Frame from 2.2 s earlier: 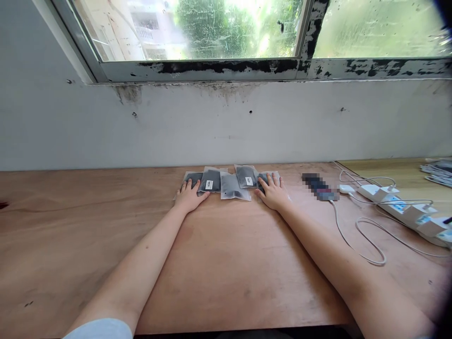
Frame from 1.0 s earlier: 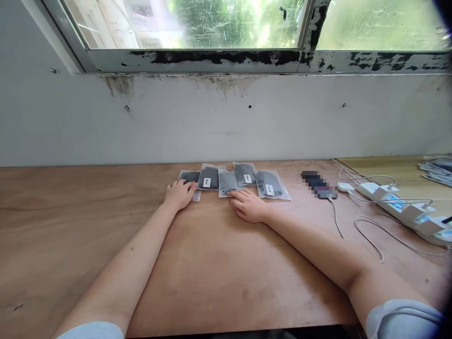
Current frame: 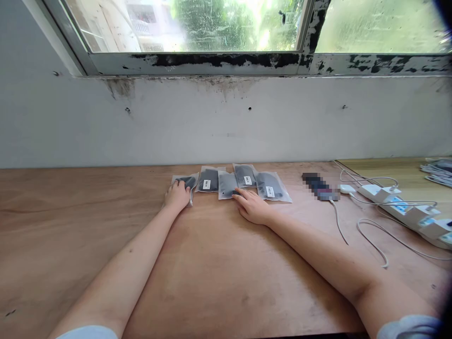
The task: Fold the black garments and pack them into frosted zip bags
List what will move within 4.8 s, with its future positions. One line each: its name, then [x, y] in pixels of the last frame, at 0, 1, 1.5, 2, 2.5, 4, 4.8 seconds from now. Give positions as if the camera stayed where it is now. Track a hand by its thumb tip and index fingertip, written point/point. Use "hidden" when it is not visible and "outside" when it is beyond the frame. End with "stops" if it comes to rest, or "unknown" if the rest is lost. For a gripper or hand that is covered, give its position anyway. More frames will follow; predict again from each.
frosted zip bag: [183, 186] [183, 187] [183, 187] [178, 177] [237, 200] [234, 204] [250, 205]
left hand: [187, 187]/[185, 185] [195, 189]/[187, 177] [192, 189]/[188, 180] [176, 183]/[175, 174] [230, 210]/[238, 196] [229, 210]/[231, 205] [217, 199]/[218, 205]
right hand: [241, 207]/[232, 197] [241, 207]/[232, 199] [240, 207]/[233, 203] [239, 207]/[235, 206] [240, 208]/[232, 204] [232, 204]/[232, 204] [219, 203]/[219, 203]

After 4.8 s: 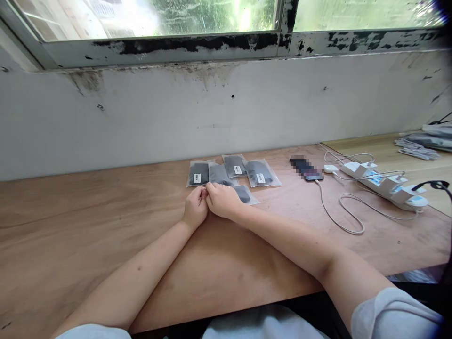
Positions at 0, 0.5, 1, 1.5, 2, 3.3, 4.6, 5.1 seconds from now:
frosted zip bag: [239, 194] [241, 195] [234, 195] [231, 195] [236, 206] [235, 189] [294, 203] [296, 200]
black garment: hidden hidden hidden hidden hidden [239, 193] [225, 199] [224, 200]
left hand: [207, 191]/[209, 197] [219, 204]/[222, 206] [214, 199]/[218, 202] [205, 193]/[210, 195] [225, 225]/[228, 210] [219, 195]/[211, 181] [216, 196]/[216, 183] [213, 194]/[215, 185]
right hand: [210, 195]/[209, 195] [230, 206]/[231, 208] [254, 207]/[256, 208] [263, 204]/[264, 207] [235, 195]/[235, 191] [239, 177]/[244, 178] [276, 196]/[277, 183] [247, 187]/[247, 182]

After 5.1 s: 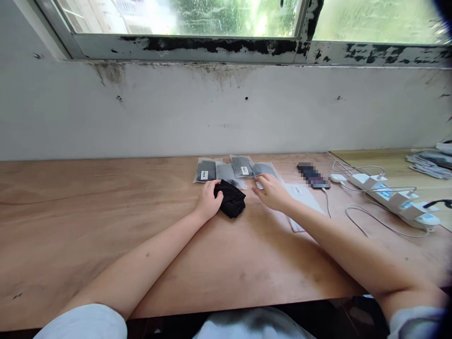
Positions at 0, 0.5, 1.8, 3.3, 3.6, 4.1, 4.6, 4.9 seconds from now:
black garment: [230, 199] [231, 198] [239, 199] [237, 239] [236, 243] [232, 226] [247, 206] [249, 205]
left hand: [220, 191]/[222, 182] [218, 189]/[220, 183] [230, 201]/[233, 188] [233, 198]/[237, 202] [233, 192]/[237, 192] [228, 182]/[225, 177] [199, 175]/[204, 160] [198, 172]/[204, 153]
right hand: [255, 187]/[254, 183] [235, 211]/[233, 194] [249, 197]/[247, 180] [240, 202]/[242, 192] [241, 205]/[234, 192] [242, 200]/[244, 191] [286, 180]/[282, 172] [294, 171]/[293, 165]

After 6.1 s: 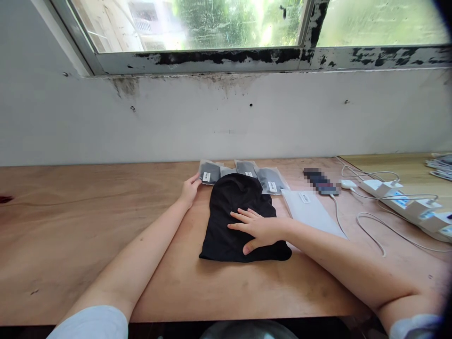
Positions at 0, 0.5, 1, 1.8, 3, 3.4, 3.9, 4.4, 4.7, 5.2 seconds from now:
frosted zip bag: [210, 172] [194, 154] [247, 183] [244, 181] stops
left hand: [201, 180]/[201, 173] [192, 165]/[185, 155] [235, 205]/[241, 188] [233, 205]/[240, 191] [236, 204]/[245, 196] [232, 203]/[243, 195] [227, 196]/[234, 189] [226, 195]/[234, 190] [226, 195]/[233, 189] [224, 193]/[228, 187]
right hand: [246, 257]/[228, 226] [246, 257]/[228, 226] [244, 257]/[228, 226] [251, 210]/[249, 212] [246, 207]/[242, 206] [249, 203]/[241, 201] [266, 187]/[257, 188] [268, 186]/[260, 186] [272, 184]/[263, 183] [273, 179]/[268, 180]

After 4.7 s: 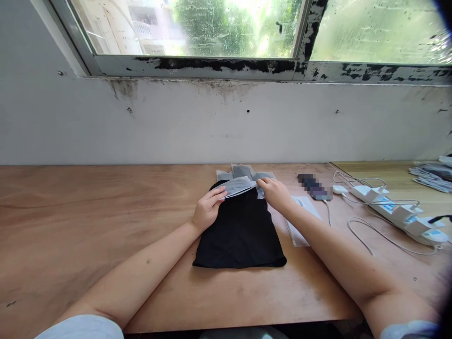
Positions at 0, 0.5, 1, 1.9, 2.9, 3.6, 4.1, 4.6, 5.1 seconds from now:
frosted zip bag: [239, 186] [239, 185] [238, 194] [242, 197] [312, 207] [295, 219] stops
left hand: [222, 199]/[229, 193] [221, 197]/[224, 191] [218, 195]/[219, 190] [220, 200]/[215, 182] [224, 200]/[225, 192] [224, 200]/[225, 193] [217, 199]/[226, 197] [228, 202]/[232, 201] [224, 202]/[227, 200]
right hand: [268, 189]/[259, 188] [268, 184]/[264, 185] [258, 204]/[260, 208] [252, 190]/[261, 192] [311, 188]/[313, 186] [276, 179]/[280, 172] [271, 184]/[272, 176] [255, 209]/[243, 202] [259, 219]/[251, 204]

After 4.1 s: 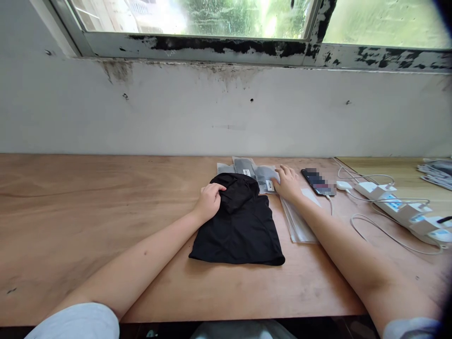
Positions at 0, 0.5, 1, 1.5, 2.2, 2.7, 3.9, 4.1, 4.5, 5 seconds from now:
black garment: [238, 192] [238, 194] [243, 205] [248, 207] [272, 224] [244, 214] [231, 191] [237, 206] [236, 226] [235, 227]
left hand: [217, 193]/[226, 191] [228, 196]/[232, 194] [224, 196]/[227, 194] [226, 194]/[227, 194] [221, 190]/[228, 191] [240, 195]/[241, 188] [189, 167]/[198, 151] [199, 169]/[204, 154] [216, 185]/[213, 177] [217, 182]/[212, 172]
right hand: [273, 178]/[274, 170] [256, 203]/[243, 196] [260, 214]/[251, 199] [264, 207]/[265, 204] [272, 161]/[270, 155] [252, 200]/[239, 177] [292, 184]/[287, 164] [284, 180]/[280, 162] [253, 193]/[251, 183] [236, 216]/[236, 196]

